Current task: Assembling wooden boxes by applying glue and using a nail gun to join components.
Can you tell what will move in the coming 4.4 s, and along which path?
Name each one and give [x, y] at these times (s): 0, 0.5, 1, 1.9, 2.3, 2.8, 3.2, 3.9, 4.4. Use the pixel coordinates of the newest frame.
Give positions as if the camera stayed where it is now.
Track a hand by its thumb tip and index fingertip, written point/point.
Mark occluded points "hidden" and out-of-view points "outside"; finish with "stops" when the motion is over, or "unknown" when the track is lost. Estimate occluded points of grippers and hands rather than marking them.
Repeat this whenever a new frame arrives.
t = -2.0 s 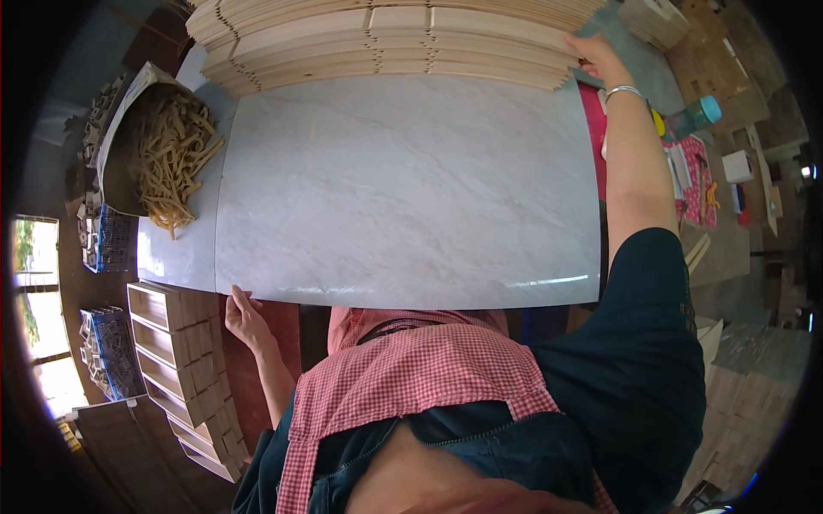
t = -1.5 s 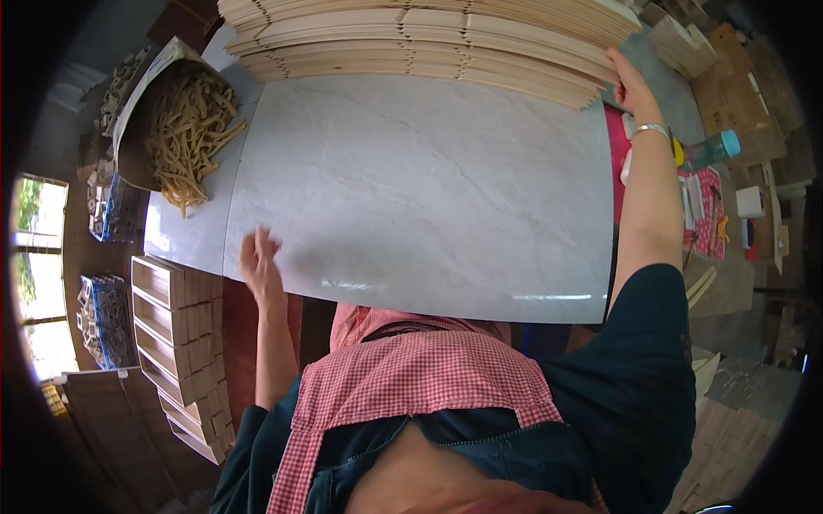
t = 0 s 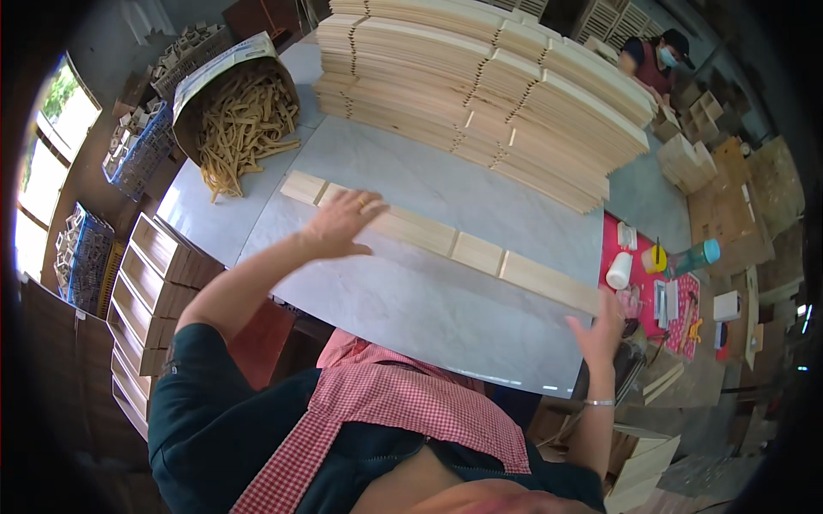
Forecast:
bunch of grooved wooden slats: [437, 239] [454, 218] [459, 232] [465, 266] [464, 271] [461, 270] [463, 271] [463, 269] [457, 269]
single foldable grooved wooden slat: hidden hidden [455, 239] [436, 316] [437, 320] stops
left hand: [370, 246]/[383, 206] [346, 198]/[361, 175] [338, 216]/[352, 188] [306, 278]/[308, 245] [306, 285]/[308, 249] [284, 258]/[265, 227] [288, 256]/[268, 228] [298, 221]/[280, 207] [301, 199]/[283, 189]
right hand: [580, 317]/[607, 292] [553, 276]/[560, 253] [550, 295]/[557, 269] [526, 357]/[544, 336] [527, 360]/[542, 350] [579, 353]/[587, 348] [582, 352]/[588, 347] [586, 325]/[589, 328] [594, 310]/[598, 314]

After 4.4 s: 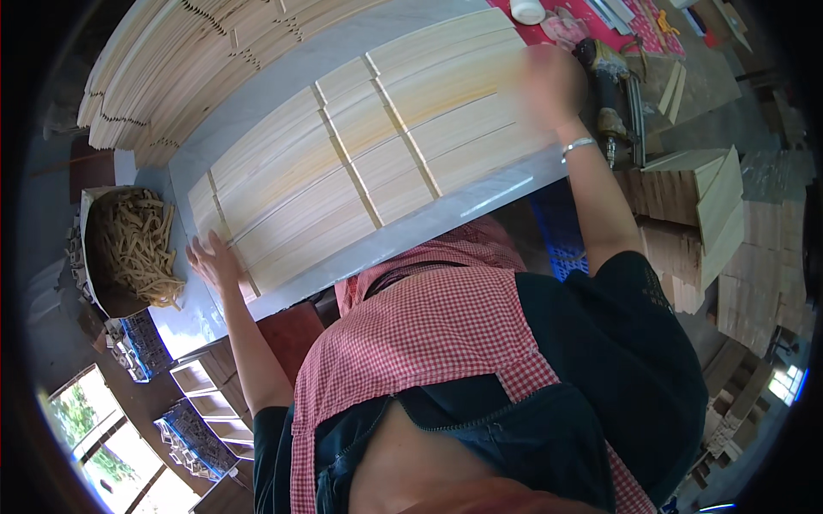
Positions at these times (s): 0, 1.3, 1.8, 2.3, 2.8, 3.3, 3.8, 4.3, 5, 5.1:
bunch of grooved wooden slats: [356, 144] [361, 155] [362, 151] [360, 151] [356, 147] [353, 148] [347, 144] [341, 117] [348, 110] [348, 110]
single foldable grooved wooden slat: [383, 203] [383, 203] [383, 203] [383, 203] [383, 203] [383, 203] [379, 201] [369, 169] [375, 158] [375, 158]
left hand: [215, 232]/[203, 241] [214, 191]/[197, 197] [213, 188]/[197, 195] [213, 188]/[197, 196] [210, 231]/[199, 234] [213, 235]/[202, 239] [386, 232]/[356, 177] unknown
right hand: [532, 59]/[541, 59] [511, 27]/[521, 33] [507, 26]/[519, 30] [505, 25]/[518, 28] [526, 50]/[535, 55] [525, 52]/[534, 56] [366, 72]/[369, 56] [353, 51]/[360, 43] [512, 10]/[537, 3] [517, 3]/outside

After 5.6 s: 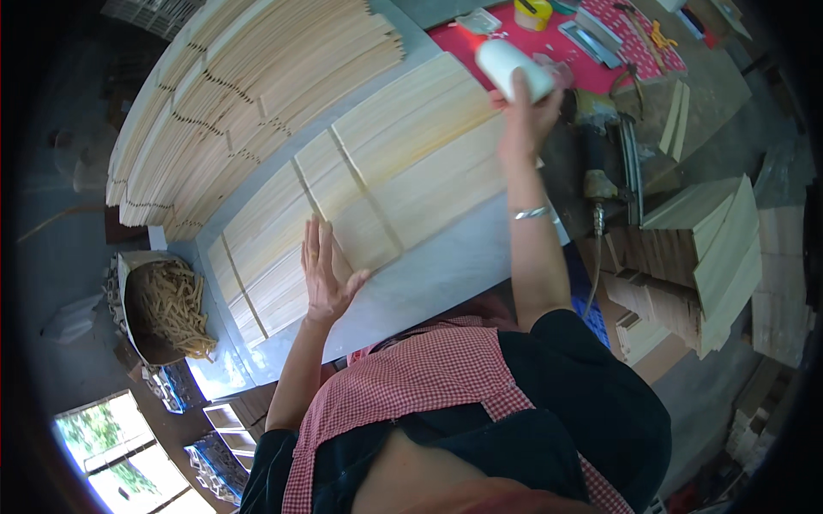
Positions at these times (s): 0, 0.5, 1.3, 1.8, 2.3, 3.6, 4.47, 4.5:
white glue bottle with red nozzle: [512, 71] [447, 178] [477, 150] [544, 75] [509, 55] [543, 95] [594, 160] [596, 162]
pneumatic nail gun: [599, 145] [606, 149] [623, 125] stops
left hand: [374, 266]/[334, 219] [467, 183]/[454, 165] [464, 130]/[471, 138] [450, 215]/[421, 159] unknown
right hand: [515, 76]/[532, 75] [551, 152]/[575, 123] [463, 167]/[488, 145] [543, 71]/[559, 72] [511, 45]/[529, 52] [546, 88]/[559, 90] [601, 153]/[610, 154] [603, 155]/[611, 156]

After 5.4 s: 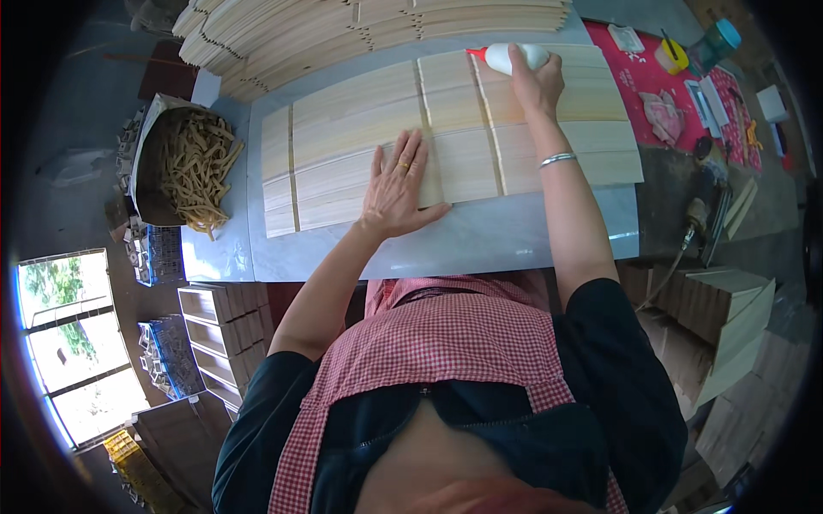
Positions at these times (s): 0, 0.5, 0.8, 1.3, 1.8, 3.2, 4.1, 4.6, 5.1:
white glue bottle with red nozzle: [513, 58] [551, 157] [563, 202] [474, 69] [487, 135] [322, 103] [331, 224] [579, 94] [635, 74]
left hand: [443, 207]/[421, 143] [445, 197]/[423, 136] [446, 196]/[424, 135] [405, 213]/[382, 152] [398, 208]/[377, 152] [290, 147]/[285, 128] [292, 175]/[286, 154] [280, 197]/[270, 174] [325, 232]/[314, 198]
right hand: [514, 49]/[537, 58] [552, 149]/[574, 149] [569, 194]/[586, 191] [471, 65]/[499, 66] [487, 130]/[512, 129] [319, 100]/[347, 90] [331, 216]/[355, 199] [587, 106]/[609, 100] [603, 101]/[617, 76]

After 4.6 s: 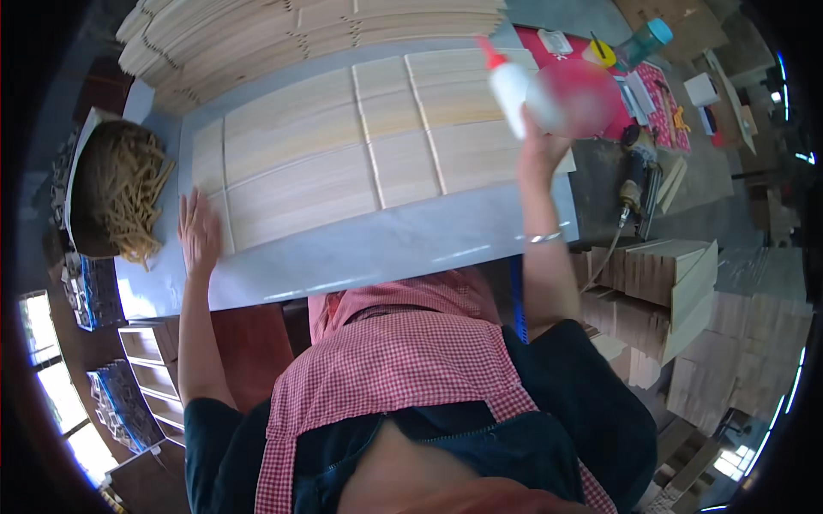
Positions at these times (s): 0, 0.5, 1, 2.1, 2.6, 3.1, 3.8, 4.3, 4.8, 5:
single foldable grooved wooden slat: [383, 193] [383, 193] [383, 166] [388, 171] [388, 171] [388, 171] [391, 209] [359, 109] [352, 209] [352, 210]
white glue bottle with red nozzle: [518, 94] [567, 75] stops
left hand: [214, 215]/[203, 191] [264, 249]/[250, 213] [262, 215]/[252, 186] [257, 226]/[247, 194] [256, 224]/[247, 193] [264, 217]/[250, 186] [220, 264]/[220, 248] [265, 210]/[263, 199] [283, 209]/[282, 191] [288, 211]/[282, 191]
right hand: [526, 104]/[546, 99] [536, 101]/[551, 77] [500, 166]/[498, 135] [540, 53]/[534, 60] [585, 96]/[586, 86] [554, 119]/[568, 104] [532, 173]/[532, 164] [455, 139]/[456, 135] [384, 229]/[386, 223] [382, 230]/[387, 223]

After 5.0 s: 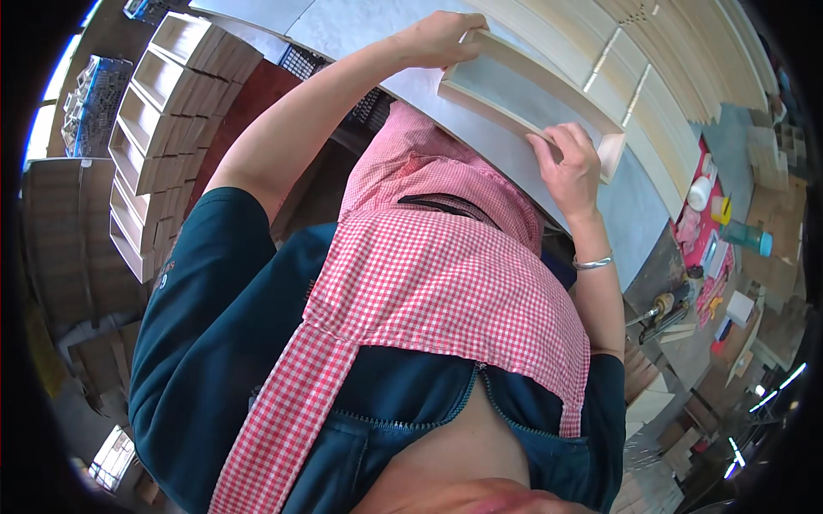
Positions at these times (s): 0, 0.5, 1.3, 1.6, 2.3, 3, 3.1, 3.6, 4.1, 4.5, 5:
single foldable grooved wooden slat: [534, 103] [533, 98] [515, 79] [529, 95] [524, 91] [541, 97] [539, 103] [535, 108] [538, 102] [530, 99] [540, 111]
tan rubber band: hidden hidden hidden outside outside [478, 54] [486, 67] [524, 135] [522, 131] [513, 129] [522, 138]
left hand: [473, 48]/[479, 32] [458, 99]/[478, 28] [467, 104]/[490, 49] [467, 110]/[487, 49] [456, 106]/[481, 36] [450, 98]/[473, 31] [450, 98]/[473, 33] [434, 93]/[461, 30] [440, 87]/[464, 40] [437, 80]/[441, 77] [437, 78]/[441, 65]
right hand: [535, 140]/[546, 138] [535, 139]/[539, 126] [464, 41]/[442, 18] outside outside [464, 91]/[467, 95] [445, 119]/[447, 119] [623, 192]/[634, 170] [609, 147]/[623, 129] [598, 140]/[615, 119] [631, 166]/[652, 158]

